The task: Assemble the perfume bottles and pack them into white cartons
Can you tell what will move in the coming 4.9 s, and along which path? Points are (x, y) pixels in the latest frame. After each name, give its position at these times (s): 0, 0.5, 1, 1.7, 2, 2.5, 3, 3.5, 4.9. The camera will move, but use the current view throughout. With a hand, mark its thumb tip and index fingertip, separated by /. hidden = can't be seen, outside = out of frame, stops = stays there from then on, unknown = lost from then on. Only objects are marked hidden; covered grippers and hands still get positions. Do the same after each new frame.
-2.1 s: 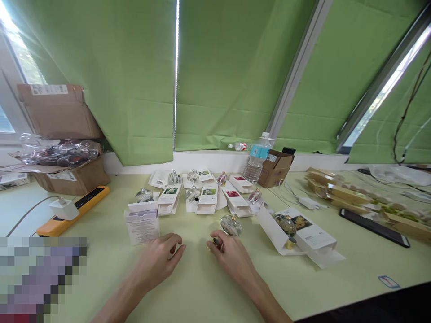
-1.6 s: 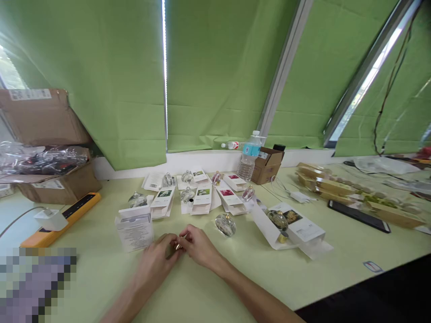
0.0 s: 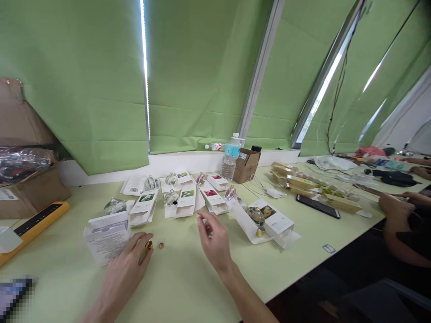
round glass perfume bottle: (208, 226) (208, 225) (197, 228) (169, 230) stops
yellow-gold perfume cap: (147, 248) (144, 249) (143, 249) (144, 246) (144, 246) (145, 247) (144, 248) (150, 229) hidden
left hand: (149, 248)/(153, 239) (149, 245)/(150, 237) (148, 244)/(150, 241) (148, 244)/(151, 239) (149, 245)/(152, 238) (150, 246)/(151, 238) (151, 244)/(151, 235) (161, 221)/(161, 224) (155, 232)/(148, 246)
right hand: (201, 221)/(197, 213) (210, 227)/(213, 218) (199, 230)/(200, 220) (172, 234)/(169, 223) (169, 233)/(165, 221) (180, 230)/(174, 219) (174, 241)/(171, 247) (174, 241)/(171, 249) (171, 249)/(166, 245)

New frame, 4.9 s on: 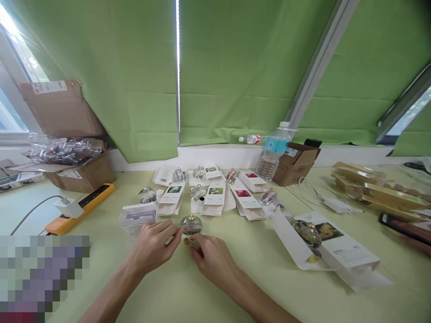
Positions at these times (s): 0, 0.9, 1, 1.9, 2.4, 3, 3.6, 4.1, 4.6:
small gold collar ring: (187, 240) hidden hidden (203, 232) (200, 227) (200, 227) (198, 224) (190, 207) (194, 213)
left hand: (179, 230)/(172, 242) (181, 237)/(173, 247) (180, 236)/(172, 246) (183, 230)/(184, 223) (187, 227)/(188, 216) (188, 235)/(191, 227) stops
right hand: (195, 248)/(190, 242) (186, 244)/(188, 242) (187, 244)/(188, 242) (203, 238)/(199, 229) (202, 236)/(199, 224) (203, 235)/(200, 223) (201, 231)/(198, 220) (191, 209)/(187, 204) (195, 213)/(195, 212)

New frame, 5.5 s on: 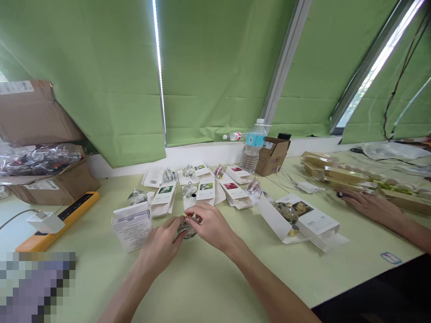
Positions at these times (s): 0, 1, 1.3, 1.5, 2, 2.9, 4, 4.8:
right hand: (188, 219)/(184, 217) (190, 220)/(184, 221) (190, 220)/(184, 222) (189, 219)/(186, 223) (191, 218)/(193, 227) (184, 223)/(196, 224) (184, 219)/(195, 220) (187, 221)/(202, 230)

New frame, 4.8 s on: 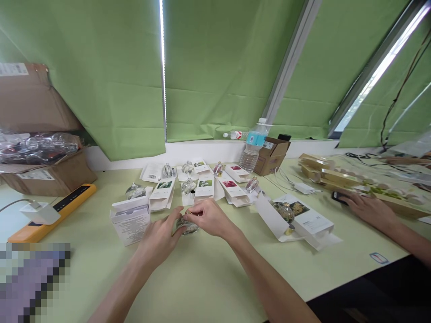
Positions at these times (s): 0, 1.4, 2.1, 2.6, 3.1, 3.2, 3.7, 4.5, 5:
left hand: (182, 226)/(182, 211) (183, 225)/(183, 209) (184, 224)/(191, 213) (184, 223)/(190, 214) (185, 223)/(191, 212) (185, 223)/(191, 212) (185, 224)/(190, 212) (186, 223)/(183, 207) (174, 221)/(175, 216)
right hand: (187, 216)/(201, 226) (184, 215)/(190, 217) (188, 215)/(196, 217) (187, 214)/(197, 218) (189, 216)/(188, 217) (188, 216)/(189, 217) (187, 216)/(195, 217) (190, 219)/(191, 211) (201, 196)/(204, 209)

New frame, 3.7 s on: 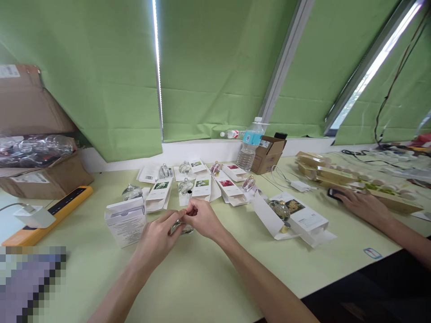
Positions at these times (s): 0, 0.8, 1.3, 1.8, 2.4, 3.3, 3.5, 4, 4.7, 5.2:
yellow-gold perfume cap: hidden (167, 230) (164, 230) (164, 230) (166, 214) (179, 213) (181, 215) (182, 207) (186, 207) (185, 211)
left hand: (181, 225)/(186, 212) (181, 224)/(179, 208) (169, 221)/(171, 216) (163, 235)/(168, 228) (171, 216)/(170, 204) (178, 215)/(182, 212) (180, 214)/(180, 211) (179, 215)/(181, 203) (176, 215)/(184, 205) (179, 215)/(185, 209)
right hand: (183, 216)/(191, 217) (185, 220)/(187, 211) (196, 196)/(199, 209) (196, 198)/(201, 211) (198, 195)/(197, 202) (182, 217)/(176, 208) (182, 217)/(177, 209) (186, 208)/(182, 203) (187, 208)/(184, 201) (187, 214)/(182, 208)

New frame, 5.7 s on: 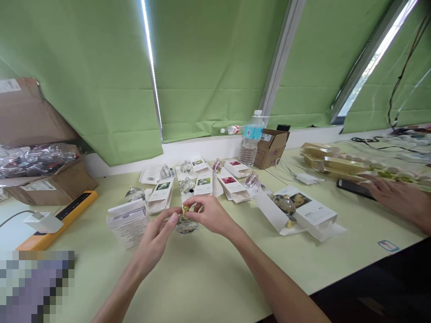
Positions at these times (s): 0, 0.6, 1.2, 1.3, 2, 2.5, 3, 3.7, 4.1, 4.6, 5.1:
round glass perfume bottle: (187, 225) (187, 225) (187, 225) (187, 225) (187, 225) (184, 225) (185, 224) (184, 224) (185, 224) (180, 232) (180, 235)
yellow-gold perfume cap: (185, 211) (185, 211) (185, 212) (185, 212) (185, 212) (185, 213) (186, 212) (185, 212) (186, 212) (181, 219) (179, 222)
white carton with printed text: (128, 224) (128, 224) (128, 224) (128, 224) (128, 224) (128, 224) (128, 224) (128, 224) (130, 225) (137, 224) (146, 215)
left hand: (178, 214)/(185, 209) (179, 215)/(185, 209) (179, 216)/(185, 210) (180, 215)/(185, 210) (180, 217)/(186, 209) (175, 218)/(176, 213) (114, 199)/(112, 193) (131, 221)/(127, 198) (134, 224)/(132, 202) (142, 223)/(139, 202) (153, 213)/(148, 202)
right hand: (187, 214)/(182, 209) (187, 215)/(183, 211) (186, 216)/(183, 212) (186, 216)/(183, 212) (187, 217)/(184, 214) (185, 222)/(188, 219) (187, 226)/(192, 224) (187, 226)/(192, 224) (187, 226)/(191, 224) (182, 237)/(184, 231) (188, 202)/(183, 214)

